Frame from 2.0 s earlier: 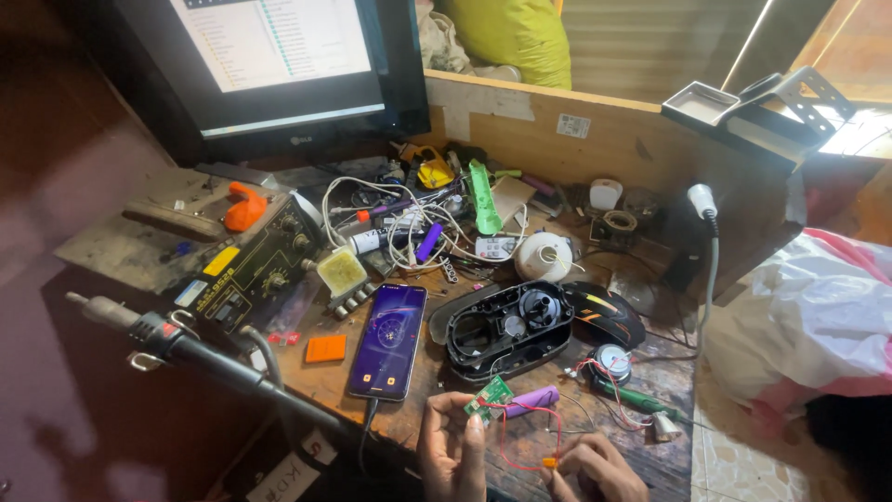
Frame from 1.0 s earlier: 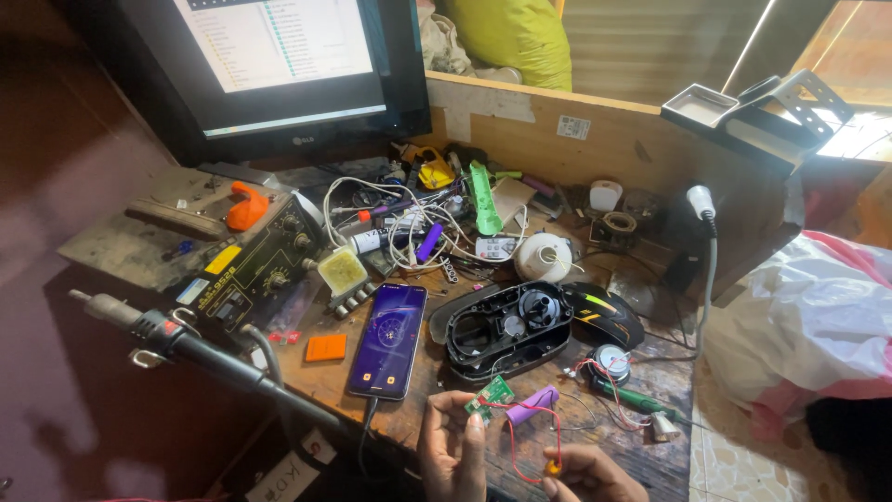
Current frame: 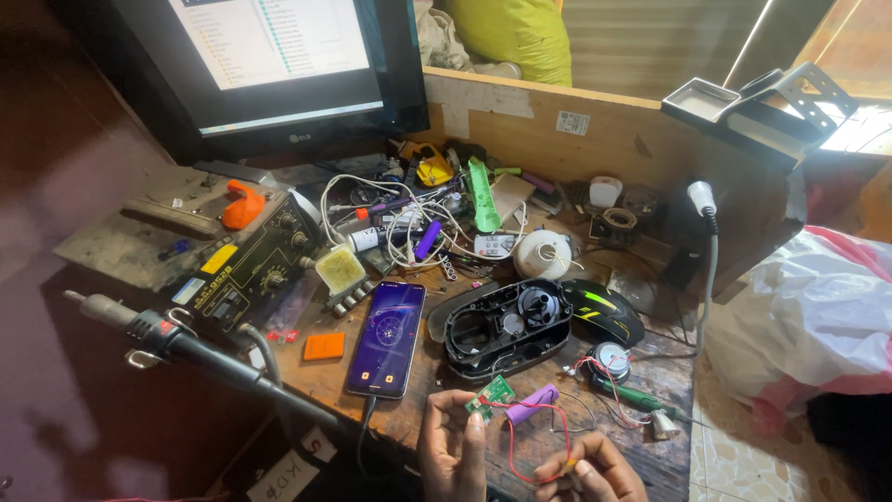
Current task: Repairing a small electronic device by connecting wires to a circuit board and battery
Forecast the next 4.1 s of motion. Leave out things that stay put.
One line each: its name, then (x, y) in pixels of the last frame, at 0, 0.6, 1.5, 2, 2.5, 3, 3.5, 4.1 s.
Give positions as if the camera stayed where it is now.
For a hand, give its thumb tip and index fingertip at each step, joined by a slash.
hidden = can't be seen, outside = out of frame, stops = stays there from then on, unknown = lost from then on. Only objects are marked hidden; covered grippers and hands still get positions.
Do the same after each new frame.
small green circuit board: (489, 397) (490, 397) (496, 398) (501, 402) (495, 405) (496, 411) (497, 404) (509, 395)
small orange component on red wires: (570, 463) (573, 464) (556, 456) (560, 448) (558, 444) (557, 440) (555, 436) (558, 424)
left hand: (476, 416)/(476, 402) (475, 417)/(476, 401) (481, 419)/(480, 403) (482, 418)/(486, 405) (477, 415)/(480, 406) (477, 419)/(481, 408) (478, 418)/(480, 387) (501, 417)/(501, 393)
right hand: (576, 468)/(572, 463) (580, 471)/(586, 477) (544, 486)/(559, 461) (601, 400)/(589, 391) (517, 429)/(505, 388) (520, 428)/(513, 416) (636, 374)/(623, 353) (572, 360)/(564, 363)

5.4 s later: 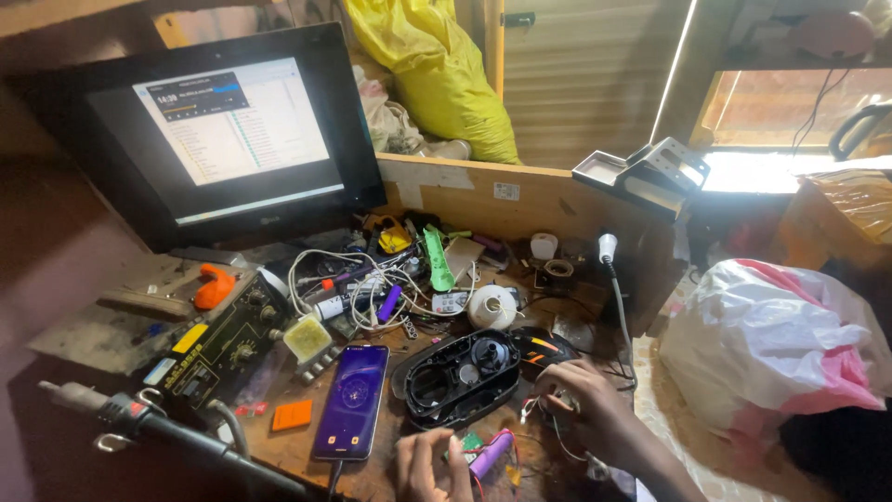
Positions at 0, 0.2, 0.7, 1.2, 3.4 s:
silver LED reflector with wires: (598, 470) (597, 464) (596, 449) (595, 435) hidden
left hand: (453, 440)/(456, 433) (530, 404)/(514, 381) (543, 403)/(539, 409) (530, 405)/(529, 419) (541, 459)/(530, 438)
right hand: (535, 401)/(535, 401) (549, 392)/(546, 393) (557, 406)/(548, 399) (584, 394)/(585, 395) unknown

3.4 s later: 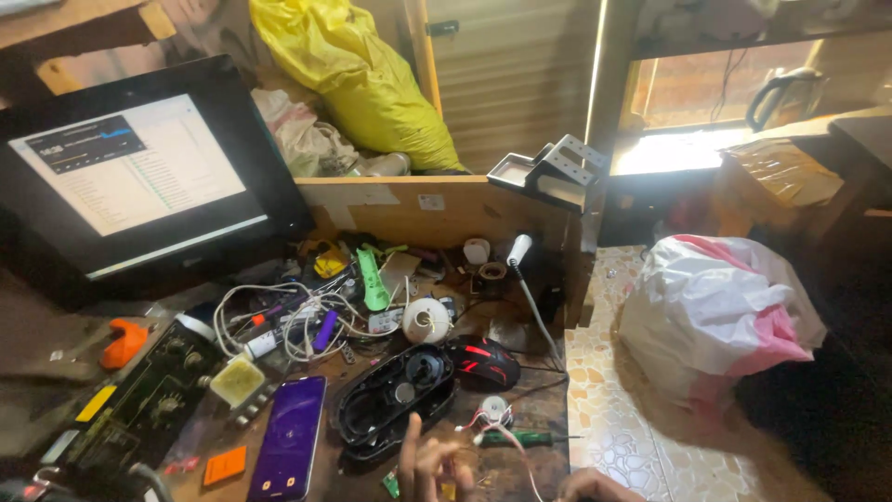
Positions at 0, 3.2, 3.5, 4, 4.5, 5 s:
small green circuit board: (392, 484) (392, 484) (392, 484) (406, 471) (396, 480) (394, 478)
silver LED reflector with wires: hidden hidden (473, 500) outside (499, 500) (507, 495)
left hand: (468, 467)/(457, 446) outside (395, 495)/(375, 470) (418, 487)/(397, 468) (404, 497)/(391, 487) outside

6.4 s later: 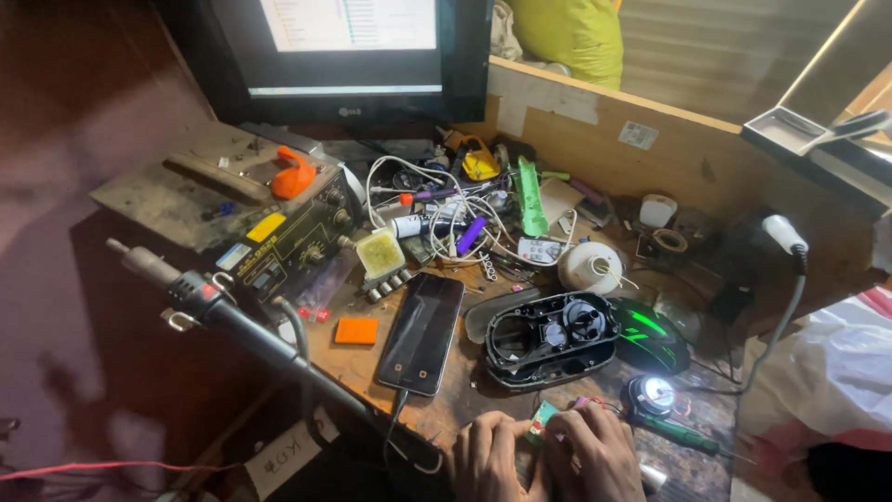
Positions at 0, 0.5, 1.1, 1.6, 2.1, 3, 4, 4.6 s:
left hand: (552, 445)/(534, 426) (546, 446)/(532, 428) (548, 457)/(548, 447) (544, 448)/(534, 447) (538, 443)/(529, 415) stops
right hand: (550, 442)/(550, 437) (545, 442)/(553, 438) (556, 462)/(564, 462) (548, 459)/(550, 463) (559, 445)/(560, 438) (546, 429)/(558, 427) (543, 428)/(534, 419) (615, 428)/(599, 404)

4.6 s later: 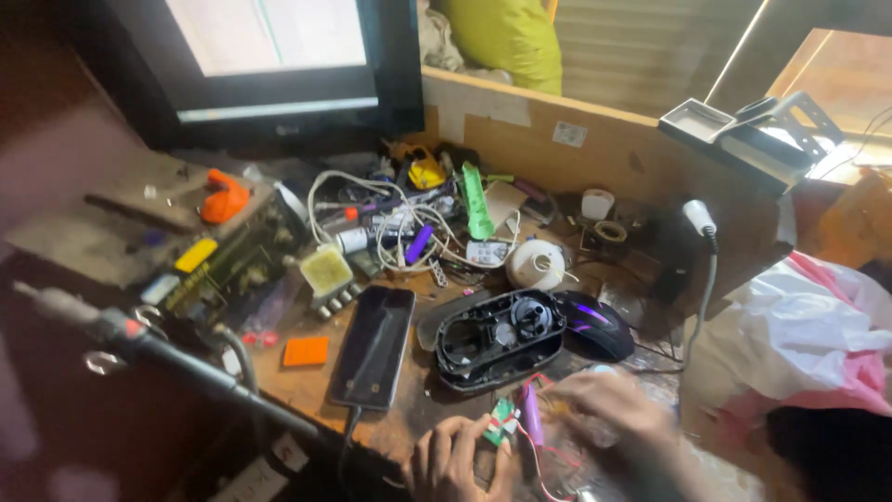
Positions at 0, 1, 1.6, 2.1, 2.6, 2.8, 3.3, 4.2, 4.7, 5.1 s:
left hand: (505, 440)/(490, 418) (523, 444)/(501, 403) (528, 441)/(506, 408) (520, 442)/(501, 404) (519, 446)/(499, 406) (520, 444)/(499, 406) (517, 447)/(498, 406) (518, 445)/(497, 406) (520, 437)/(500, 405) (521, 437)/(499, 404)
right hand: (561, 416)/(546, 395) (527, 413)/(516, 416) (535, 425)/(510, 414) (540, 424)/(529, 415) (541, 434)/(525, 414) (522, 412)/(525, 417) (529, 420)/(528, 415) (505, 413)/(514, 407) (524, 410)/(522, 411) (516, 418)/(522, 414)

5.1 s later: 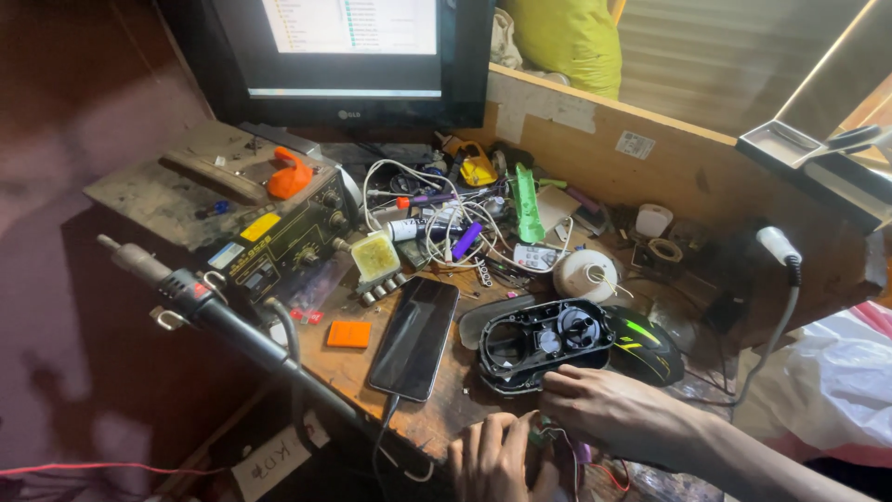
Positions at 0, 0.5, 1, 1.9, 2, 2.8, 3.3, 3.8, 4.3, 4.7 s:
small green circuit board: (538, 432) (539, 434) (537, 436) (536, 438) (538, 438) (541, 443) (556, 435) (577, 439) (574, 442) (565, 437)
left hand: (558, 447)/(536, 410) (559, 436)/(538, 438) (551, 439)/(531, 429) (557, 443)/(535, 428) (558, 447)/(532, 425) (562, 446)/(536, 423) (568, 458)/(546, 425) (580, 464)/(567, 434) (579, 465)/(564, 428) (567, 463)/(558, 434)
right hand: (555, 427)/(561, 424) (550, 422)/(562, 418) (559, 423)/(563, 420) (552, 419)/(560, 425) (548, 424)/(555, 425) (555, 433)/(547, 428) outside outside stops

